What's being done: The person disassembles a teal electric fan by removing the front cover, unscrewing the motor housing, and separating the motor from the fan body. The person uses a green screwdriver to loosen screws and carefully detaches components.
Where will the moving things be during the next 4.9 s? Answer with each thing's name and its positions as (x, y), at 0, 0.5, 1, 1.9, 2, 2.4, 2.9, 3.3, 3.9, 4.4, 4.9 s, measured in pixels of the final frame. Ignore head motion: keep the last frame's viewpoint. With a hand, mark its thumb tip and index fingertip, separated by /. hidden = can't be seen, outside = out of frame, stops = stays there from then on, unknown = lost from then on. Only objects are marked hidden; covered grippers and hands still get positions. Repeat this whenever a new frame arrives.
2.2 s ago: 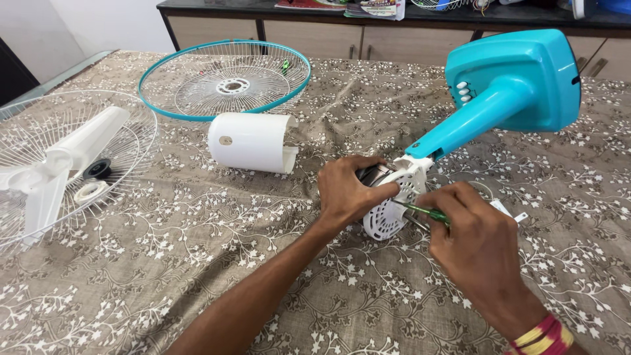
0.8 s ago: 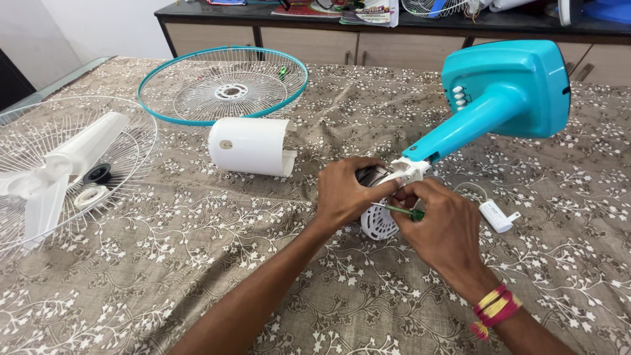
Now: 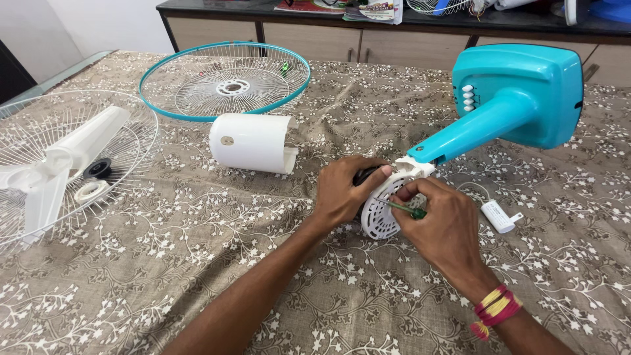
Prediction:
green screwdriver: (407, 210) (406, 214) (405, 213) (489, 227) (486, 231) (479, 213) (245, 186) (207, 190) (314, 155) (463, 198) (436, 225)
teal fan body with motor: (480, 123) (482, 124) (481, 123) (484, 123) (485, 123) (482, 122) (467, 122) (454, 121) (469, 121) (473, 124) (482, 127)
white perforated round motor cover: (388, 206) (390, 206) (390, 205) (396, 204) (396, 205) (394, 204) (392, 200) (387, 203) (382, 219) (390, 204) (394, 210)
left hand: (386, 172)/(381, 165) (378, 166)/(383, 166) (377, 166)/(382, 165) (377, 166)/(383, 164) (376, 166)/(383, 163) (373, 166)/(382, 164) (370, 172)/(374, 166) (367, 170)/(373, 163) (369, 180)/(361, 178) (369, 171)/(376, 163) (402, 200)/(374, 187)
right hand: (394, 208)/(404, 202) (394, 208)/(403, 202) (392, 206)/(398, 198) (467, 229)/(473, 222) (463, 235)/(470, 228) (451, 217)/(450, 210) (247, 192)/(244, 185) (221, 191)/(214, 188) (306, 161)/(302, 147) (446, 200)/(457, 203) (440, 233)/(435, 228)

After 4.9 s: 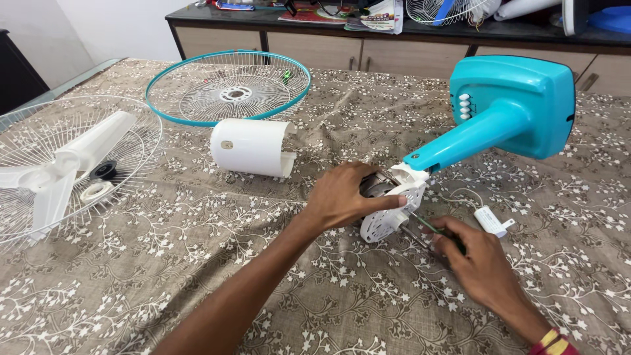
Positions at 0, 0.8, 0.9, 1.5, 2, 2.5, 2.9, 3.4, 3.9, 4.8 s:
green screwdriver: (433, 229) (421, 229) (421, 233) (442, 222) (227, 180) (224, 167) (372, 160) (454, 207) (446, 189) (437, 123)
teal fan body with motor: (477, 132) (478, 135) (478, 134) (479, 134) (464, 130) (460, 135) (467, 137) (482, 134) (472, 121) (458, 93)
white perforated round motor cover: (391, 213) (387, 211) (387, 211) (392, 210) (393, 201) (392, 205) (383, 216) (393, 209) (391, 193) (376, 168)
left hand: (398, 204)/(372, 190) (389, 194)/(372, 173) (390, 194)/(373, 169) (391, 198)/(373, 176) (384, 213)/(372, 171) (386, 214)/(373, 171) (384, 208)/(380, 175) (388, 206)/(378, 168) (373, 178)/(373, 166) (348, 153)/(361, 173)
right hand: (437, 237)/(433, 232) (409, 219)/(412, 200) (411, 219)/(413, 202) (429, 193)/(435, 184) (245, 176)/(235, 168) (244, 164)/(224, 156) (355, 180)/(366, 172) (438, 222)/(442, 213) (414, 198)/(417, 199) (427, 120)/(427, 124)

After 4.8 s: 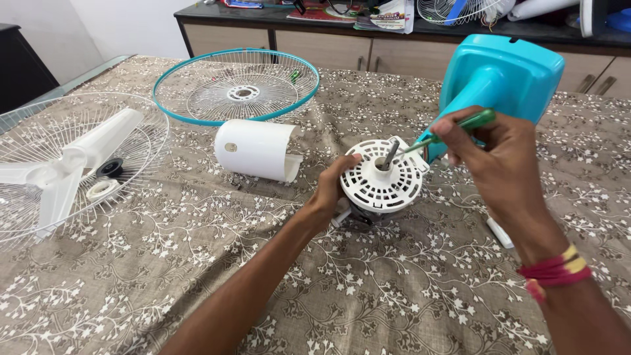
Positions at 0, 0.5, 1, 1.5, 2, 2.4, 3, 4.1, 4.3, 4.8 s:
green screwdriver: (446, 133) (421, 134) (418, 137) (418, 142) stops
teal fan body with motor: (468, 102) (459, 90) (469, 94) (468, 94) (466, 95) (469, 94) (468, 94) (463, 94) (461, 94) (468, 97)
white perforated round motor cover: (383, 175) (372, 167) (381, 173) (381, 173) (381, 173) (381, 173) (382, 173) (378, 172) (376, 171) (382, 174)
right hand: (435, 130)/(436, 133) (415, 126)/(425, 89) (410, 133)/(414, 93) (406, 135)/(415, 97) (401, 139)/(409, 100) (400, 140)/(409, 102) (397, 144)/(405, 104) (415, 148)/(413, 113) (405, 150)/(406, 104) (403, 149)/(412, 92)

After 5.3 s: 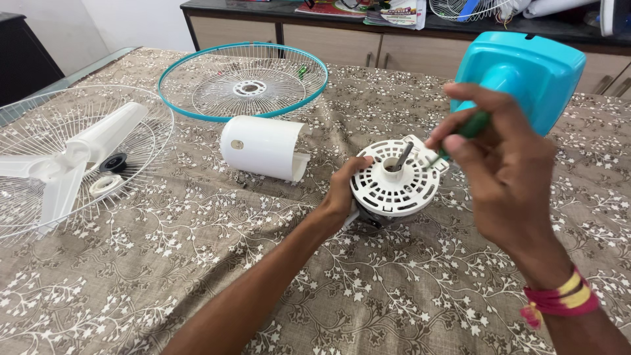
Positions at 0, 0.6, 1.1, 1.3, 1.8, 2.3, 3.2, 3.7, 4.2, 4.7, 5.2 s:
green screwdriver: (458, 139) (427, 183) (414, 201) (419, 188) (416, 181) (370, 216) (280, 129) (425, 184) (428, 176) (469, 183) (450, 180)
teal fan body with motor: (486, 97) (467, 103) (459, 100) (460, 100) (469, 106) (466, 108) (461, 104) (457, 108) (459, 104) (463, 109) (470, 104)
white perforated round motor cover: (395, 177) (380, 168) (373, 167) (373, 167) (381, 175) (394, 171) (420, 173) (388, 183) (381, 173) (400, 151) (363, 149)
left hand: (365, 162)/(377, 175) (353, 156)/(368, 167) (348, 154)/(364, 169) (345, 151)/(366, 160) (350, 154)/(371, 162) (331, 150)/(366, 160) (346, 160)/(367, 161) (337, 152)/(367, 172) (333, 155)/(364, 164) (333, 157)/(367, 165) (350, 167)/(358, 160)
right hand: (453, 137)/(449, 94) (394, 204)/(395, 171) (402, 198)/(382, 166) (397, 200)/(384, 168) (388, 185)/(396, 179) (330, 211)/(336, 195) (248, 146)/(248, 127) (401, 248)/(403, 143) (381, 220)/(394, 159) (435, 163)/(444, 153) (401, 151)/(410, 140)

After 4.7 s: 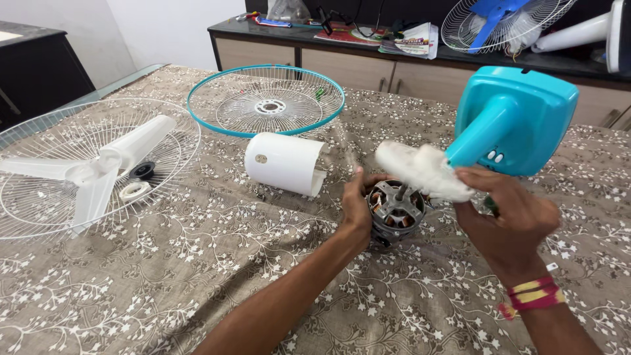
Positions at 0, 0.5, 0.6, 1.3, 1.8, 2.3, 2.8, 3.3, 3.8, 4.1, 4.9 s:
green screwdriver: (490, 203) (476, 198) (422, 198) (224, 196) (239, 215) (371, 189) (202, 210) (219, 176) (224, 177) (222, 183) (477, 226)
teal fan body with motor: (483, 132) (489, 128) (486, 130) (474, 135) (470, 138) (479, 135) (476, 136) (469, 133) (470, 132) (474, 137) (482, 133)
white perforated round motor cover: (424, 170) (394, 166) (346, 175) (181, 201) (173, 216) (173, 216) (172, 216) (180, 209) (200, 223) stops
left hand: (354, 171)/(387, 181) (369, 182)/(377, 176) (376, 181)/(386, 178) (357, 167)/(394, 181) (356, 165)/(395, 178) (386, 184)/(397, 176) (362, 166)/(399, 181) stops
right hand: (457, 182)/(466, 173) (429, 169)/(440, 160) (388, 176)/(389, 161) (196, 204)/(210, 206) (215, 235)/(227, 246) (330, 208)/(325, 197) (213, 220)/(192, 205) (200, 184)/(203, 187) (204, 182)/(205, 174) (195, 195)/(190, 187) (443, 184)/(449, 173)

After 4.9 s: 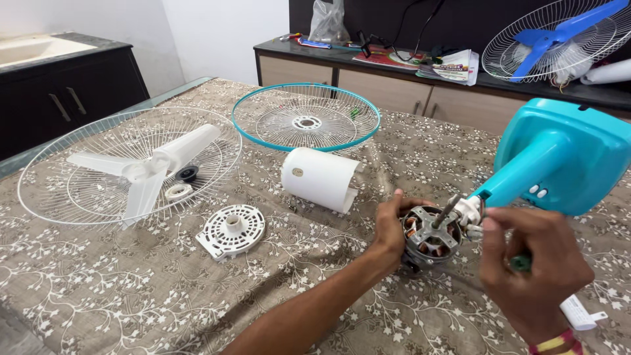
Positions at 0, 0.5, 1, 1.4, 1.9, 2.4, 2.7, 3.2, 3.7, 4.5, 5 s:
green screwdriver: (520, 262) (490, 242) (483, 242) (481, 241) (494, 242) (524, 233) (537, 238) (547, 265) (548, 277) (575, 252) hidden
teal fan body with motor: (525, 167) (528, 168) (528, 169) (527, 170) (540, 178) (552, 186) (564, 196) (583, 219) (592, 230) (613, 256) (615, 260)
left hand: (394, 192)/(429, 207) (394, 192)/(427, 208) (431, 192)/(448, 192) (467, 232)/(443, 206) (464, 283)/(440, 203) (456, 283)/(452, 220) (459, 296)/(462, 228) (462, 312)/(484, 257) (458, 318)/(488, 269) (483, 334)/(500, 275) (453, 249)/(432, 216)
right hand: (485, 215)/(492, 205) (446, 267)/(456, 199) (442, 263)/(450, 200) (440, 261)/(452, 198) (448, 273)/(464, 194) (489, 249)/(487, 200) (498, 251)/(499, 212) (512, 267)/(511, 229) (518, 267)/(521, 234) (557, 286)/(547, 251) (551, 293)/(524, 237)

